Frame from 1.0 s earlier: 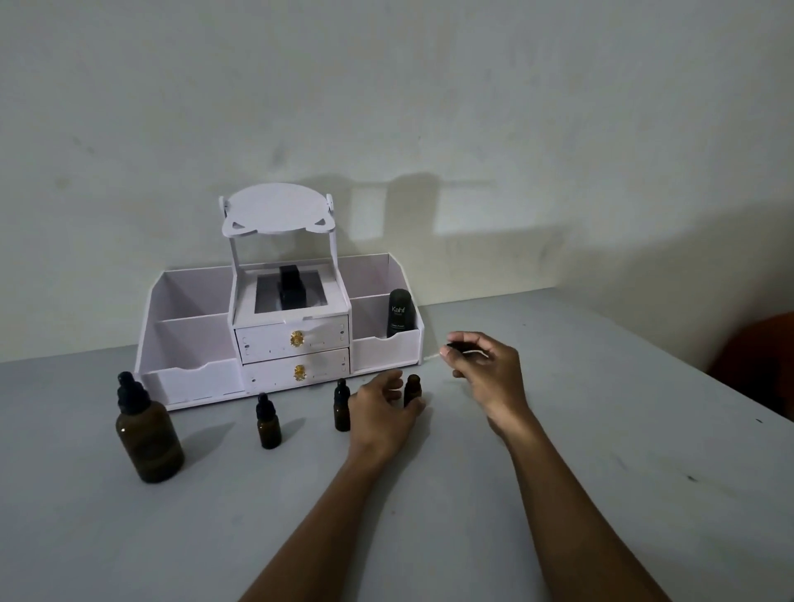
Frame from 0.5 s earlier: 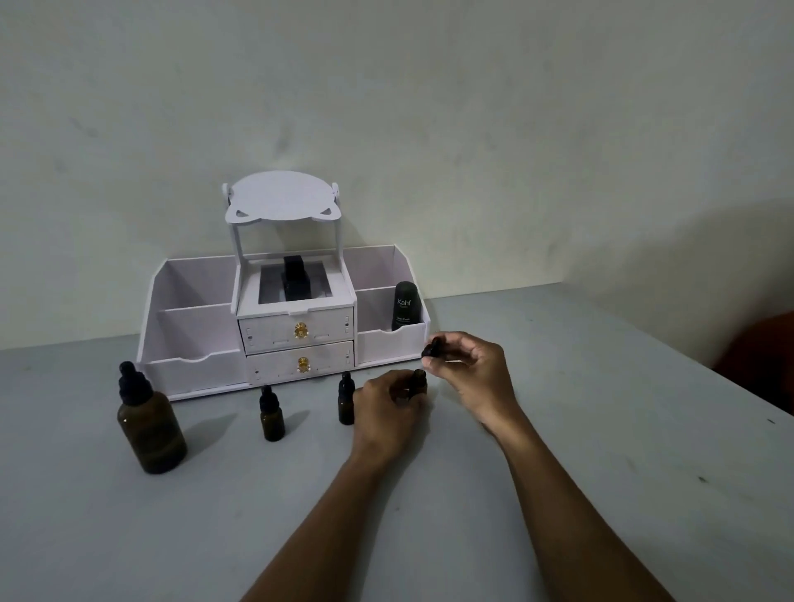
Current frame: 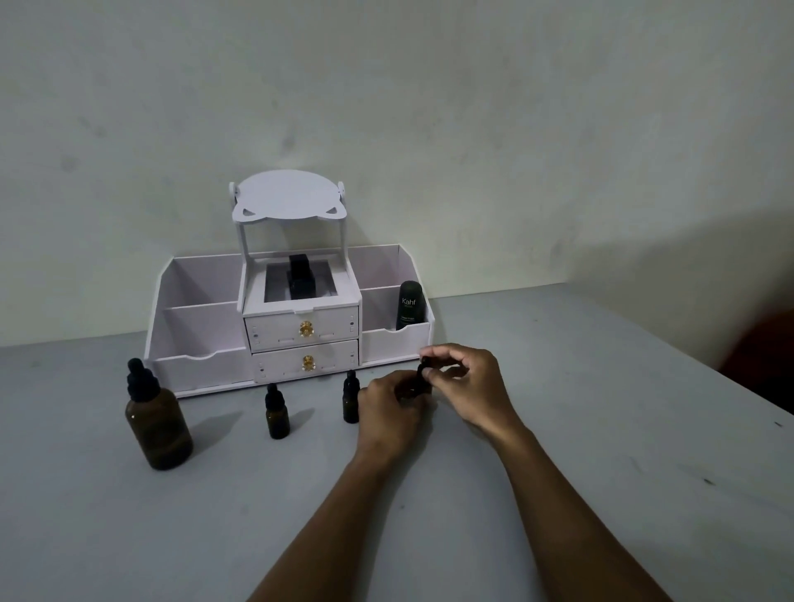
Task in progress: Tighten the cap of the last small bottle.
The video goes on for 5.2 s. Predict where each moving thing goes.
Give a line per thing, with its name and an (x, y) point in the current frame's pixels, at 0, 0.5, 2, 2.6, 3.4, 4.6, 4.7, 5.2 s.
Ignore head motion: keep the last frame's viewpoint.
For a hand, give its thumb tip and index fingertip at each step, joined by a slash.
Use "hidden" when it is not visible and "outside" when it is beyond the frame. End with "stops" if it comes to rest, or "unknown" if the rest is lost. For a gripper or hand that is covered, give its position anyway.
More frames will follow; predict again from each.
left hand: (426, 395)/(428, 373) (425, 396)/(427, 372) (355, 433)/(347, 396) (146, 442)/(126, 392) (157, 436)/(149, 399) (157, 436)/(151, 400) stops
right hand: (424, 371)/(421, 350) (422, 366)/(424, 351) (392, 342)/(397, 324) (148, 366)/(145, 332) (122, 379)/(138, 350) (126, 380)/(141, 353) (136, 377)/(136, 356) (124, 382)/(138, 359)

